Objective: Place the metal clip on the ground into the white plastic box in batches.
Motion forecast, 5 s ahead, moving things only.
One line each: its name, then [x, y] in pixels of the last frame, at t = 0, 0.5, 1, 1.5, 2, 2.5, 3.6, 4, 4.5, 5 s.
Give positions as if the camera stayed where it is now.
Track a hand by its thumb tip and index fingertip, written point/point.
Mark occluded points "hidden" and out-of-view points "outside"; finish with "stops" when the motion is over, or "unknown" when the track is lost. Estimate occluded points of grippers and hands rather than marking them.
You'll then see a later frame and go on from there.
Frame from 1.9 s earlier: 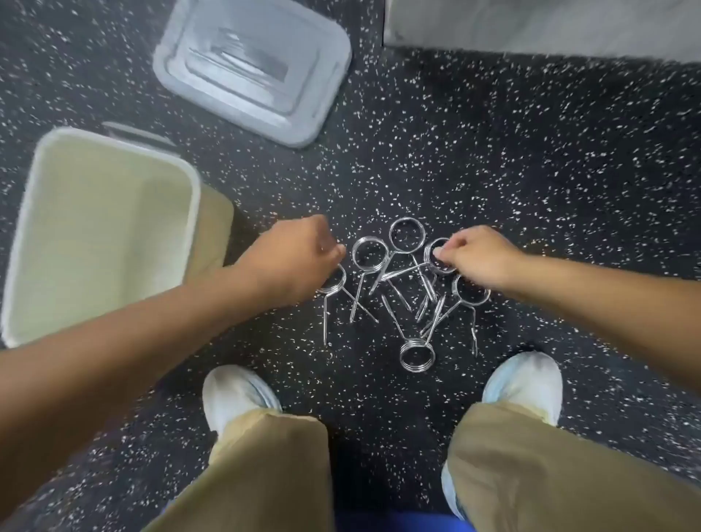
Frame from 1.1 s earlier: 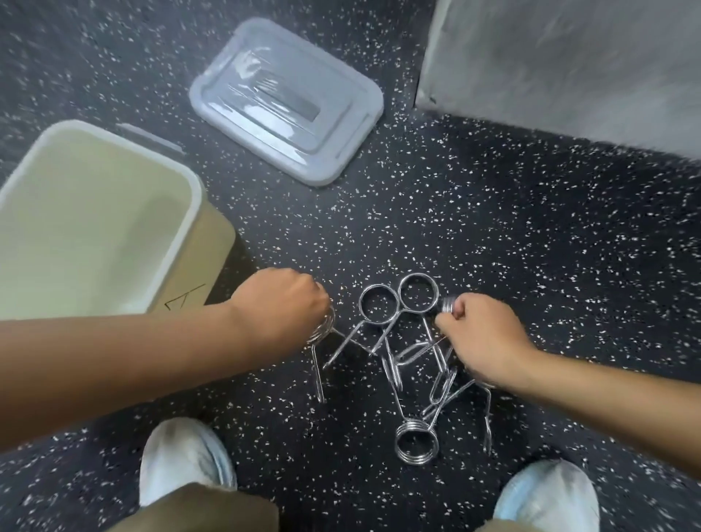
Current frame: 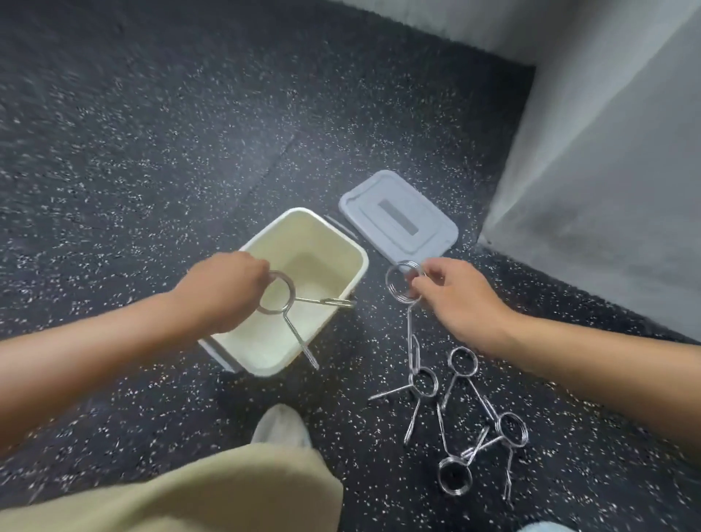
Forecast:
white plastic box: [290, 287] [290, 287] [290, 287] [290, 287] [332, 310] [346, 330] [348, 315] stops
metal spring clip: [290, 305] [259, 298] [276, 318] [327, 354] stops
metal spring clip: [409, 299] [304, 245] [307, 261] [307, 267] [326, 282] [347, 308] stops
metal spring clip: [417, 390] [417, 390] [417, 390] [417, 390] [417, 390] [417, 390] [417, 386] [417, 384] [431, 390] [430, 366]
metal spring clip: [463, 374] [463, 374] [463, 374] [463, 374] [463, 374] [463, 374] [463, 374] [459, 372] [480, 381] [491, 391]
left hand: [270, 269]/[249, 283] [222, 275]/[230, 286] [258, 301]/[259, 303] [233, 269]/[222, 251] [265, 288]/[255, 295] [290, 316]/[279, 322] [442, 382]/[438, 373] [421, 398]/[424, 386] [439, 376]/[434, 381] [454, 344]/[439, 360]
right hand: [415, 277]/[408, 289] [314, 228]/[302, 232] [315, 242]/[304, 247] [299, 245]/[300, 255] [321, 264]/[321, 271] [347, 291]/[344, 297] [493, 349]/[495, 350] [443, 364]/[453, 359] [481, 368]/[485, 379] [485, 375]/[491, 388]

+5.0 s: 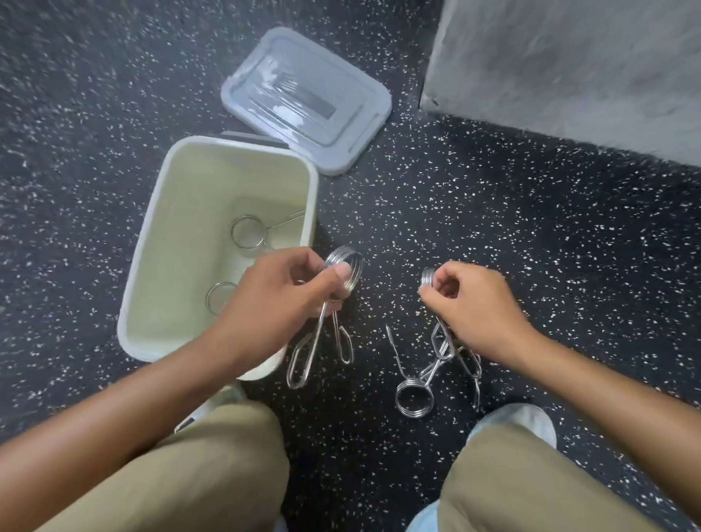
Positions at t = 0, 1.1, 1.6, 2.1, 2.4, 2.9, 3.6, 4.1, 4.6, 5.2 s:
metal spring clip: [334, 298] [231, 290] [240, 292] [244, 287] stops
metal spring clip: [435, 305] [367, 315] [361, 312] [276, 245] [201, 219] [243, 234] [255, 233] stops
metal spring clip: [414, 385] [414, 385] [414, 385] [414, 385] [414, 385] [414, 385] [414, 385] [414, 385] [412, 383] [403, 364]
left hand: [351, 264]/[339, 290] [227, 310]/[223, 267] [220, 304]/[205, 290] [195, 283]/[216, 273] [171, 266]/[194, 275] [192, 267]/[206, 284] [234, 268]/[243, 280] [370, 280]/[359, 294] [411, 393]/[414, 374] [399, 367]/[407, 356]
right hand: [424, 287]/[433, 301] [348, 295]/[361, 309] [340, 289]/[354, 306] [240, 233]/[265, 242] [169, 207]/[200, 211] [252, 238]/[247, 246] [261, 203]/[269, 214] [441, 278]/[439, 285] [481, 329]/[499, 342] [489, 334]/[494, 349]

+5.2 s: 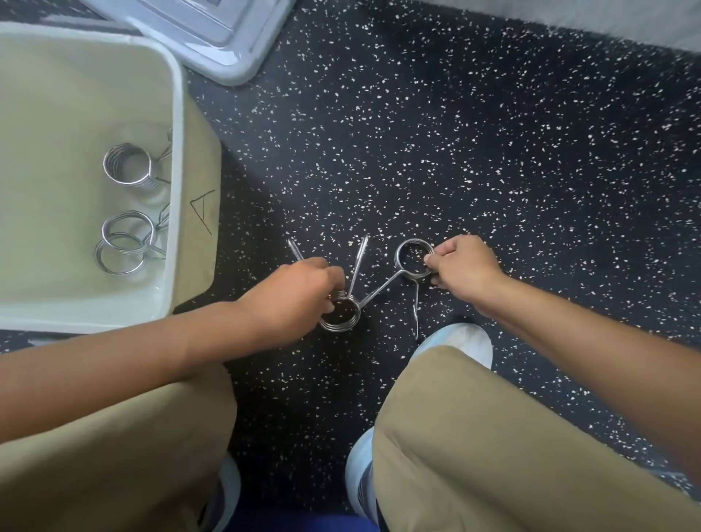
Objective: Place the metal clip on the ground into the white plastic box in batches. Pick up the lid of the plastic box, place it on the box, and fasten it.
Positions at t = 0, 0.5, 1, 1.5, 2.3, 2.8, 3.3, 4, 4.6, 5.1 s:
pale grey box lid: [208, 24] [208, 24] [208, 24] [208, 24] [208, 24] [208, 24] [208, 24] [208, 24] outside outside
metal spring clip: [338, 298] [265, 227] [54, 192] [109, 199] [119, 212] stops
metal spring clip: [411, 272] [404, 264] [356, 246] [339, 251] [291, 222] outside [56, 159] [109, 164] stops
left hand: [329, 302]/[339, 289] [259, 236]/[270, 215] [51, 198]/[49, 169] [96, 238]/[92, 211] [91, 258]/[109, 263] [5, 198]/[14, 213] outside outside outside outside
right hand: [428, 257]/[435, 273] [422, 244]/[422, 246] [375, 224]/[373, 225] [353, 227]/[354, 229] [301, 187]/[303, 201] outside [60, 173]/[68, 159] [2, 17]/[34, 29] outside outside

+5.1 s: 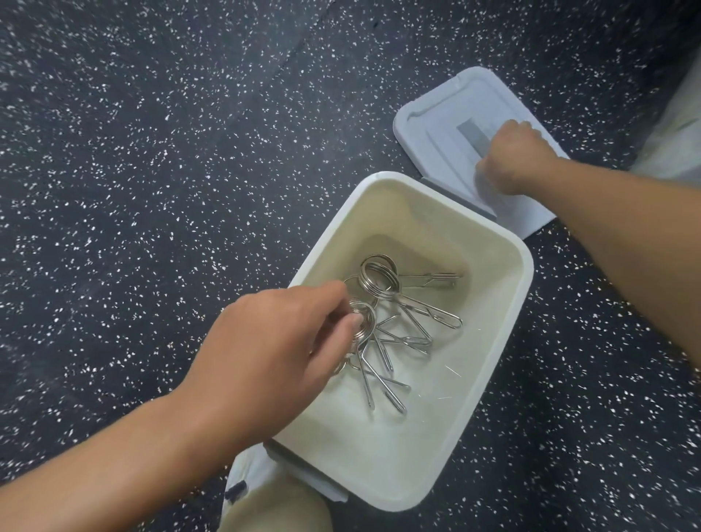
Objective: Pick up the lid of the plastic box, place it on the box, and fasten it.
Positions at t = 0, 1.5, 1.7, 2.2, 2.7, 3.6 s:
pale grey box lid: [482, 149] [415, 309] [410, 331] [389, 332] stops
left hand: [360, 316]/[339, 332] [334, 317]/[313, 336] [324, 331]/[306, 351] [314, 375]/[298, 384] [322, 523]/[376, 391] [305, 474]/[362, 403]
right hand: [487, 157]/[515, 134] [443, 300]/[428, 281] [429, 303]/[417, 298] [406, 308]/[390, 304] [438, 206]/[455, 169] [437, 211]/[454, 204]

